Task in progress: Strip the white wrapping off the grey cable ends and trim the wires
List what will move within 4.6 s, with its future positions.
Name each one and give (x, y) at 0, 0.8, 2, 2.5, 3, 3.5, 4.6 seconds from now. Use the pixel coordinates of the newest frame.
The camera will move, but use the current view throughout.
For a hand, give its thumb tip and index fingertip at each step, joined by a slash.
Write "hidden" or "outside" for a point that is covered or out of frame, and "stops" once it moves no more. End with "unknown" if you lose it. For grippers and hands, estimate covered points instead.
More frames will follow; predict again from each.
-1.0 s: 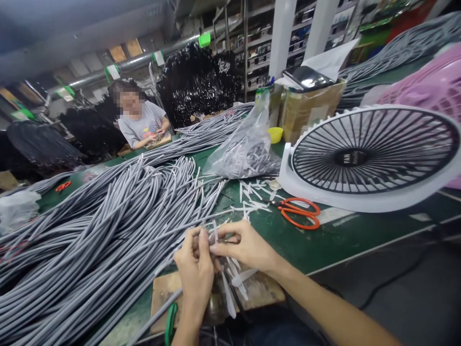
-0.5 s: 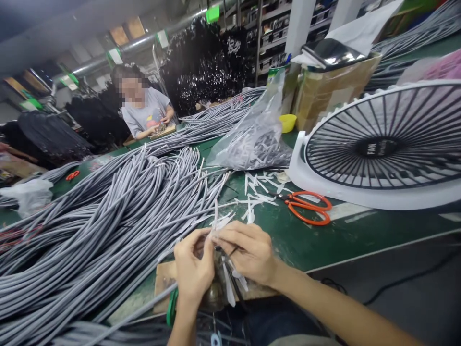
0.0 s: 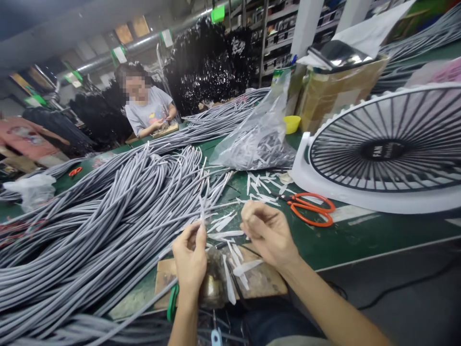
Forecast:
grey cable: (197, 235) (205, 238) (210, 239) (208, 237) (212, 234) (216, 234) (204, 237)
thin dark metal pick: hidden (242, 231) (243, 223) (242, 225) (248, 223) (249, 225) (245, 231)
left hand: (206, 226)/(206, 225) (210, 233)/(212, 229) (216, 237)/(219, 236) (216, 233)/(222, 232) (219, 228)/(223, 231) (220, 229)/(223, 225) (206, 225)/(206, 239)
right hand: (243, 220)/(241, 225) (226, 217)/(224, 224) (223, 222)/(227, 233) (222, 221)/(226, 232) (227, 218)/(228, 230) (228, 217)/(231, 230) (228, 231)/(235, 245)

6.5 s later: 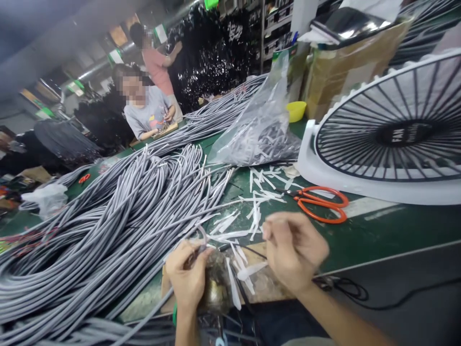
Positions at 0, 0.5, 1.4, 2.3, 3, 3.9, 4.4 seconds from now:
grey cable: (200, 248) (207, 255) (194, 244) (192, 251) (200, 255) (217, 248) (226, 235)
thin dark metal pick: (242, 248) (245, 264) hidden (237, 289) (241, 300) (292, 265) (256, 222)
left hand: (207, 246)/(208, 246) (208, 252)/(214, 250) (194, 236)/(195, 235) (188, 248)/(195, 239) (198, 256)/(199, 253) (222, 248)/(223, 242) (225, 235)/(234, 235)
right hand: (269, 218)/(260, 223) (218, 254)/(206, 242) (268, 240)/(263, 250) (212, 263)/(206, 272) (222, 265)/(209, 257) (255, 241)/(245, 240) (232, 215)/(236, 227)

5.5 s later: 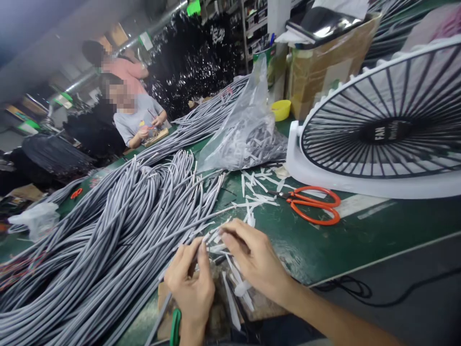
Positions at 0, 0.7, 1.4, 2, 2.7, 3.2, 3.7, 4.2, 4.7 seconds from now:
grey cable: (196, 258) (198, 256) (209, 260) (212, 270) (192, 264) (191, 275) (191, 273) (196, 268) (182, 268)
thin dark metal pick: (241, 245) (240, 255) (241, 247) (242, 240) (243, 258) (236, 229) (218, 256) (218, 267) (267, 229)
left hand: (202, 245)/(205, 238) (205, 246)/(207, 240) (214, 248)/(218, 246) (218, 263)/(229, 263) (201, 252)/(208, 255) (202, 269)/(207, 260) (200, 265)/(199, 246) (198, 259)/(206, 249) (189, 254)/(186, 242)
right hand: (222, 235)/(221, 244) (220, 244)/(235, 268) (230, 226)/(228, 239) (223, 248)/(232, 261) (223, 249)/(227, 263) (220, 233)/(227, 244) (201, 259)/(197, 247) (207, 268)/(217, 282) (259, 224)/(259, 227)

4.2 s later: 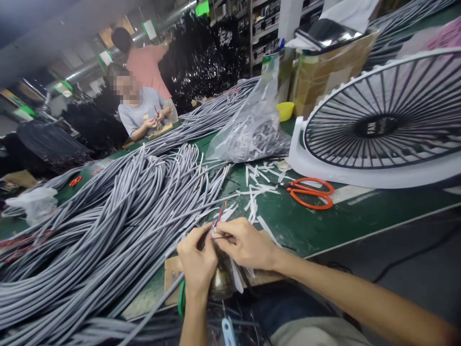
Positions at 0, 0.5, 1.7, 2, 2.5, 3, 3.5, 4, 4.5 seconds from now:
grey cable: (207, 238) (193, 240) (191, 244) (187, 242) (189, 243) (190, 244) (197, 245) (194, 229) (198, 247)
orange-handled scissors: (305, 191) (305, 191) (255, 216) (237, 225) (220, 228) (222, 232) (215, 221) (222, 222) (225, 229)
thin dark metal pick: (228, 236) (270, 210) (276, 211) stops
left hand: (208, 232)/(215, 225) (200, 228)/(197, 219) (194, 234)/(200, 230) (192, 233)/(199, 232) (196, 235)/(199, 233) (198, 235)/(201, 233) (208, 236)/(208, 232) (201, 219)/(207, 219) (195, 231)/(200, 230)
right hand: (218, 238)/(228, 247) (264, 205)/(263, 208) unknown

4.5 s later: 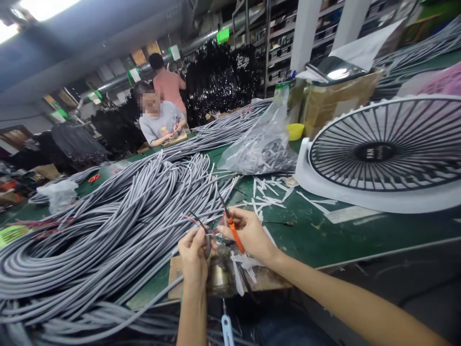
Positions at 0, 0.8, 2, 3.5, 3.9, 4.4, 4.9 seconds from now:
grey cable: (207, 242) (213, 253) (213, 254) hidden hidden hidden hidden
grey cable: (180, 225) (180, 225) (180, 225) (199, 224) (221, 207) (234, 228) (233, 226)
orange-handled scissors: (232, 229) (254, 252) (249, 256) (337, 214) stops
thin dark metal pick: (282, 224) (282, 224) (282, 224) hidden (288, 208) (273, 202) (264, 209)
left hand: (205, 227)/(208, 229) (220, 245)/(222, 247) (213, 251)/(223, 267) (211, 229)/(213, 229) (228, 207)/(233, 206) (238, 222)/(241, 233) (236, 222)/(241, 225)
right hand: (211, 228)/(226, 227) (233, 250)/(254, 253) (244, 242)/(254, 258) (290, 218)/(286, 225) (293, 212)/(280, 208) (259, 194)/(251, 204) (243, 198)/(242, 212)

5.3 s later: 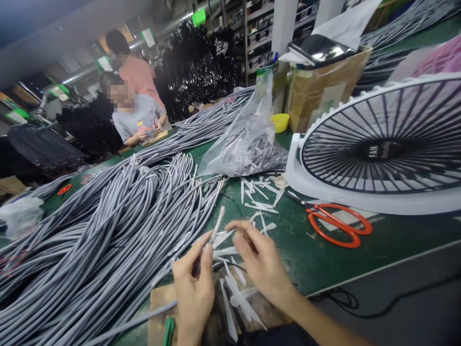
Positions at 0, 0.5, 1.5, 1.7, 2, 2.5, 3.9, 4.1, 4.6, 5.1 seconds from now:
grey cable: (206, 248) (210, 248) (212, 257) (208, 255) (205, 254) (214, 253) (217, 255) (215, 254) (220, 255) (212, 249)
thin dark metal pick: (249, 241) (243, 256) (245, 271) (240, 269) (243, 263) (247, 262) (252, 262) stops
left hand: (209, 246)/(215, 234) (213, 249)/(218, 235) (214, 253)/(222, 244) (208, 249)/(215, 242) (211, 247)/(215, 243) (217, 251)/(222, 244) (220, 253)/(224, 254) (219, 251)/(223, 250) (222, 253)/(227, 252) (216, 246)/(219, 241)
right hand: (232, 230)/(227, 235) (224, 242)/(233, 268) (226, 249)/(230, 272) (224, 252)/(222, 269) (228, 246)/(223, 260) (230, 245)/(232, 267) (232, 246)/(241, 276) (230, 245)/(239, 274) (231, 245)/(244, 275) (233, 244)/(235, 267)

